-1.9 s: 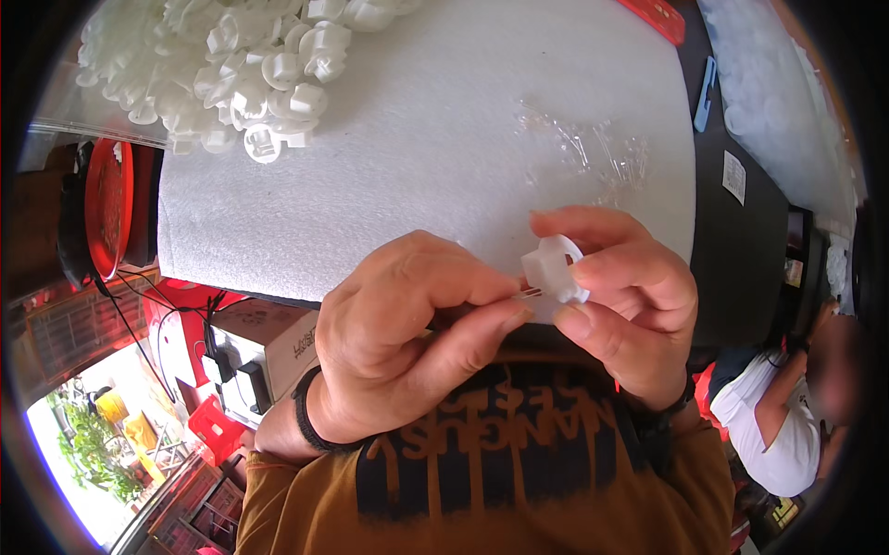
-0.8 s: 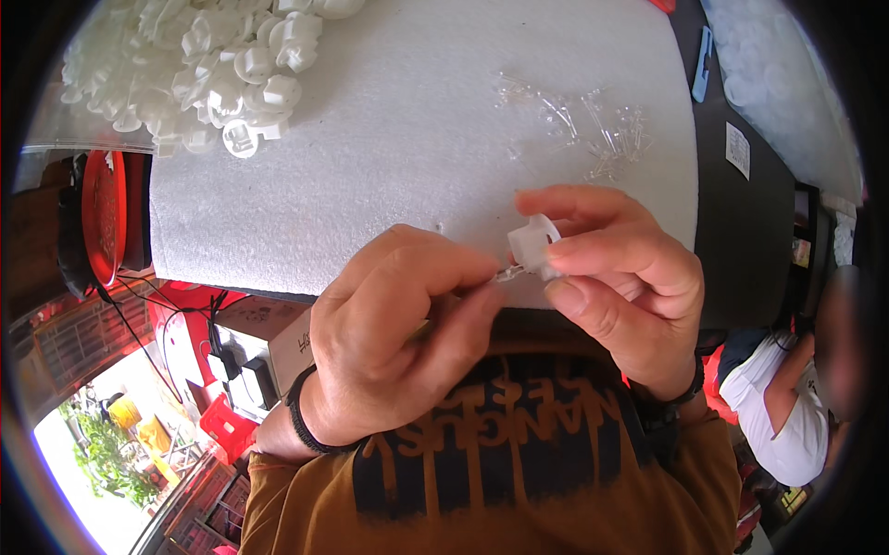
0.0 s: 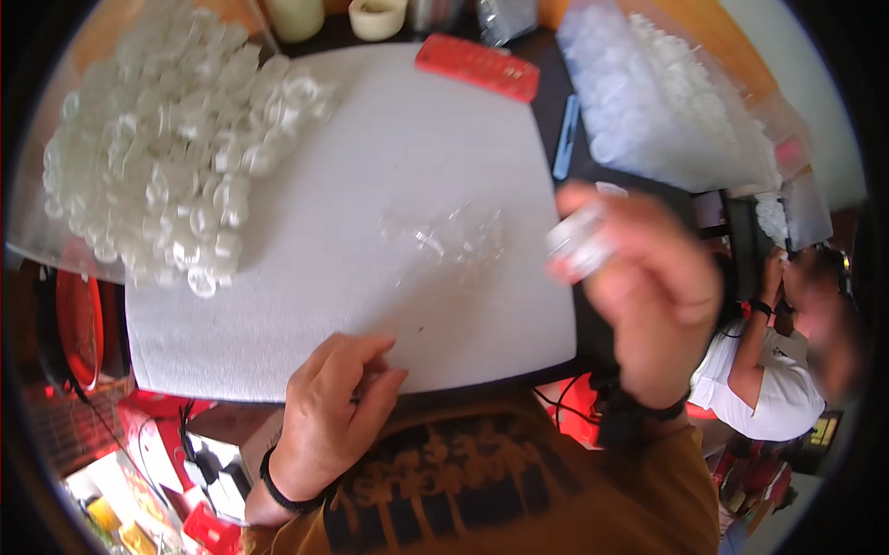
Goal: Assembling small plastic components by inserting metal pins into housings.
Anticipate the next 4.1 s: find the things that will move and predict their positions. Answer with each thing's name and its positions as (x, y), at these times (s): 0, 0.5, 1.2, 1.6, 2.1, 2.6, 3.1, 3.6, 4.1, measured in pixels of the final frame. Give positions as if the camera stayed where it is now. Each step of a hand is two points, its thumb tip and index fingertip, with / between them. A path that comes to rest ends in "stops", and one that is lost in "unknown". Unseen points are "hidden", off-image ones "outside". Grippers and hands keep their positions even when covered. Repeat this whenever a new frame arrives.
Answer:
white plastic housing: hidden hidden (221, 252) (391, 250) (536, 326) (527, 317) (487, 334) (435, 344) (431, 343)
clear LED with metal pins: hidden hidden hidden hidden hidden (398, 296) (442, 338) (398, 354) (402, 356)
left hand: (393, 372)/(385, 344) (400, 361)/(398, 345) (389, 385)/(379, 363) (390, 380)/(393, 356) (389, 317)/(394, 275) (383, 307)/(383, 296) (416, 363)/(422, 341) (379, 365)/(387, 349) (381, 365)/(387, 353)
right hand: (619, 275)/(597, 219) (516, 208)/(590, 39) (245, 265)/(240, 249) (396, 229)/(386, 229) (556, 301)/(539, 307) (564, 314)/(514, 281) (520, 326)/(478, 290) (471, 345)/(437, 297) (476, 331)/(429, 301)

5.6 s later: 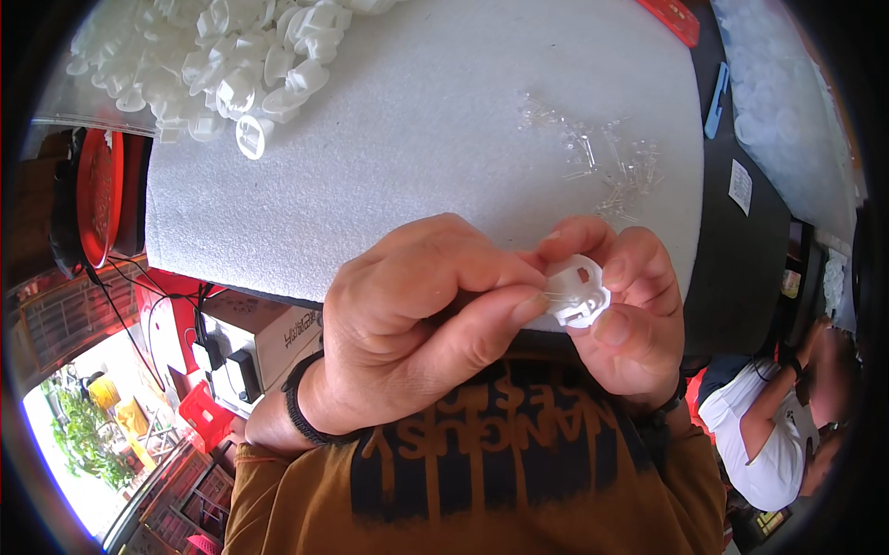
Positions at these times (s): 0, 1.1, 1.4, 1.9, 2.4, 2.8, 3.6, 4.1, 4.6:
clear LED with metal pins: (553, 296) (535, 304) (541, 301) hidden hidden hidden hidden hidden hidden
white plastic housing: (251, 136) (251, 136) (251, 136) (251, 136) (251, 136) (251, 136) (599, 369) (604, 363) (623, 293)
clear LED with metal pins: hidden hidden hidden hidden hidden hidden hidden (570, 226) (497, 233)
left hand: (532, 311)/(524, 288) (529, 312)/(515, 278) (511, 308)/(522, 290) (515, 318)/(530, 289) (305, 218)/(280, 162) (293, 211)/(271, 151) (542, 294)/(576, 249) (524, 278)/(567, 235) (464, 248)/(466, 236)
right hand: (604, 326)/(613, 290) (570, 340)/(584, 314) (575, 341)/(585, 312) (596, 321)/(598, 294) unknown

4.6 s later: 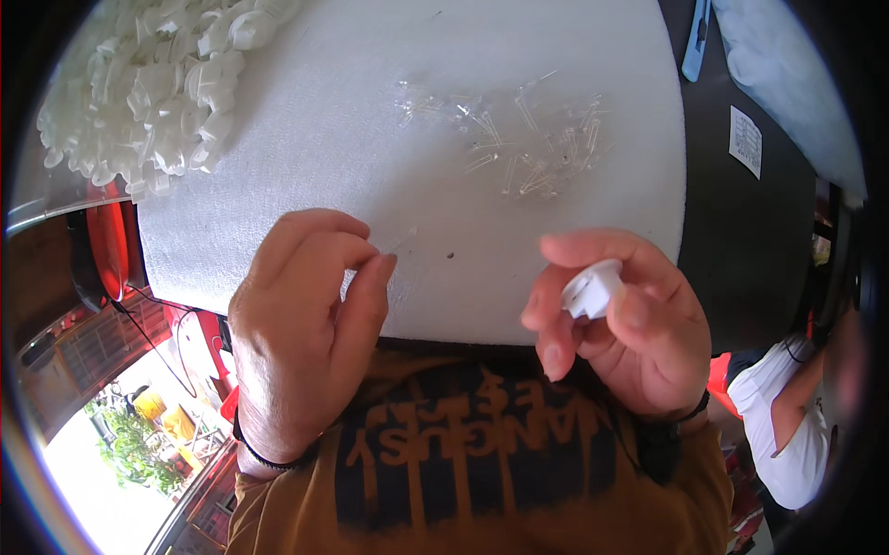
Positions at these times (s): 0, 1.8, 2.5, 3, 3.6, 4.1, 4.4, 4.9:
white plastic housing: (592, 289) (516, 298) (511, 311) (513, 311) stops
clear LED with metal pins: (401, 244) (398, 355) (411, 357) (412, 353) (416, 348) (413, 338) (412, 341) (420, 346)
left hand: (368, 265)/(364, 254) (380, 368)/(376, 344) (385, 365)/(383, 349) (381, 356)/(383, 344) (386, 348)/(387, 336) (374, 336)/(380, 334) (376, 342)/(379, 335) (388, 348)/(386, 346)
right hand: (625, 305)/(537, 255) (473, 372)/(438, 234) (465, 380)/(428, 272) unknown

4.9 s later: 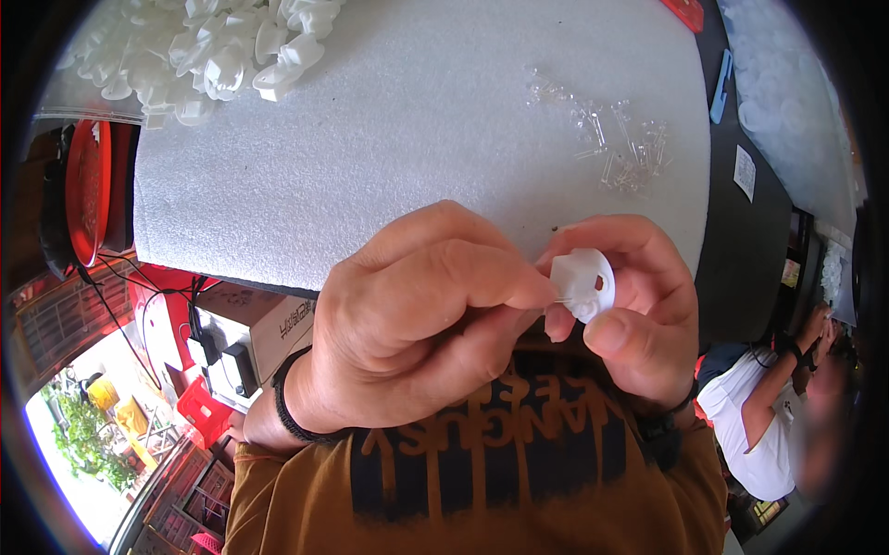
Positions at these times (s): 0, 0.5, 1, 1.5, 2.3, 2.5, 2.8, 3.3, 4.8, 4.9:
white plastic housing: (583, 284) (574, 287) (564, 291) (583, 282) hidden hidden hidden hidden hidden hidden
clear LED with metal pins: (563, 301) (535, 303) (537, 303) (546, 291) hidden hidden hidden hidden hidden hidden
white plastic housing: hidden hidden hidden hidden hidden hidden (282, 86) (648, 118) (696, 274) (694, 269)
left hand: (513, 310)/(534, 300) (528, 323)/(538, 287) (515, 311)/(518, 292) (520, 306)/(527, 270) (492, 268)/(508, 239) (485, 297)/(500, 265) (488, 349)/(513, 326) (486, 333)/(502, 315) (483, 189)/(486, 180) (475, 188)/(483, 176)
right hand: (596, 326)/(561, 228) (580, 358)/(583, 239) (571, 348)/(565, 239) (595, 333)/(591, 235) (801, 134)/(747, 21) (438, 161)/(402, 53) (300, 101)/(290, 77) (663, 145)/(646, 139) (710, 312)/(682, 231) (713, 307)/(680, 226)

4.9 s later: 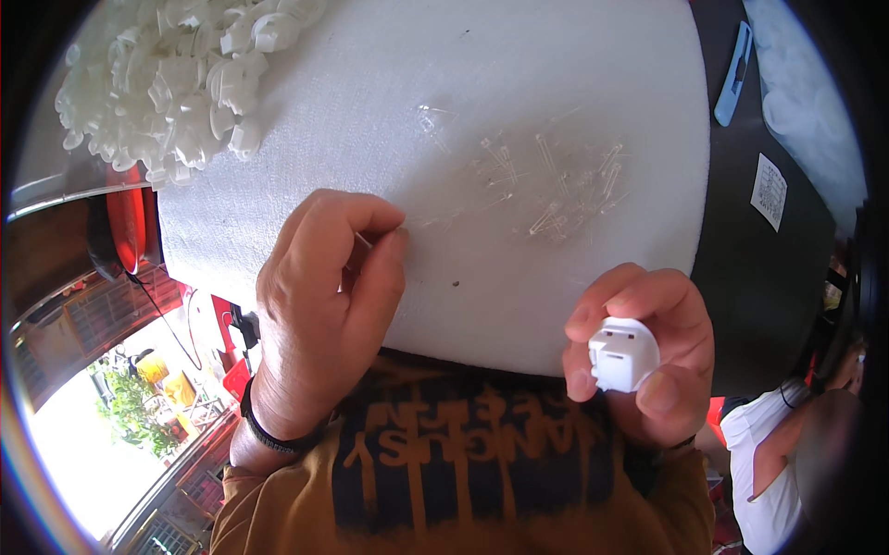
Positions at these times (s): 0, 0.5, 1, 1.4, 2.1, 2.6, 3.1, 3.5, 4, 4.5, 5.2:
white plastic housing: (622, 354) (626, 342) (627, 338) (627, 332) (628, 329) (633, 329) (524, 377) (414, 381) (382, 350) (396, 329) (431, 316)
clear LED with metal pins: hidden hidden hidden hidden hidden (424, 229) (417, 297) (380, 316) (376, 312) (376, 297) (362, 331)
left hand: (387, 240)/(387, 231) (403, 238)/(404, 226) (399, 225)/(408, 207) (405, 231)/(400, 222) (414, 237)/(413, 232) (400, 243)/(410, 219) (377, 309)/(372, 276) (366, 321)/(347, 295) (361, 321)/(345, 292) (363, 317)/(346, 287) (338, 328)/(328, 313)
right hand: (640, 405)/(615, 293) (660, 384)/(617, 274) (668, 379)/(615, 269) (666, 370)/(616, 265) (670, 366)/(617, 261) (672, 367)/(621, 258) (575, 402)/(523, 301) (438, 435)/(407, 326) (404, 381)/(377, 300) (417, 342)/(380, 287) (458, 318)/(419, 234)

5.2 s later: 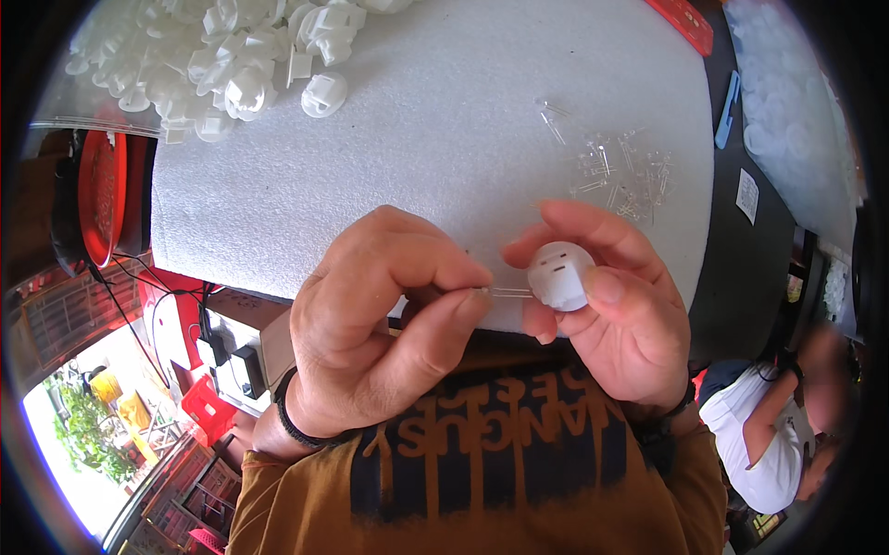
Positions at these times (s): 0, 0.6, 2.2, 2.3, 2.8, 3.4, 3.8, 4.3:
white plastic housing: (561, 276) (565, 289) (560, 290) (559, 290) (560, 294) (559, 303) (556, 306) (547, 297)
clear LED with metal pins: (506, 293) (518, 304) (526, 320) (526, 319) (536, 322) (543, 326) (534, 325) (518, 305)
left hand: (466, 296)/(466, 276) (483, 308)/(481, 288) (506, 339)/(499, 312) (505, 338)/(499, 310) (514, 334)/(510, 308) (523, 330)/(523, 306) (516, 333)/(519, 312) (503, 321)/(504, 299)
right hand: (601, 269)/(539, 207) (593, 309)/(534, 219) (591, 319)/(546, 235) (591, 318)/(546, 234) (578, 333)/(551, 246) (572, 339)/(548, 255) (569, 349)/(551, 263) (560, 360)/(546, 251)

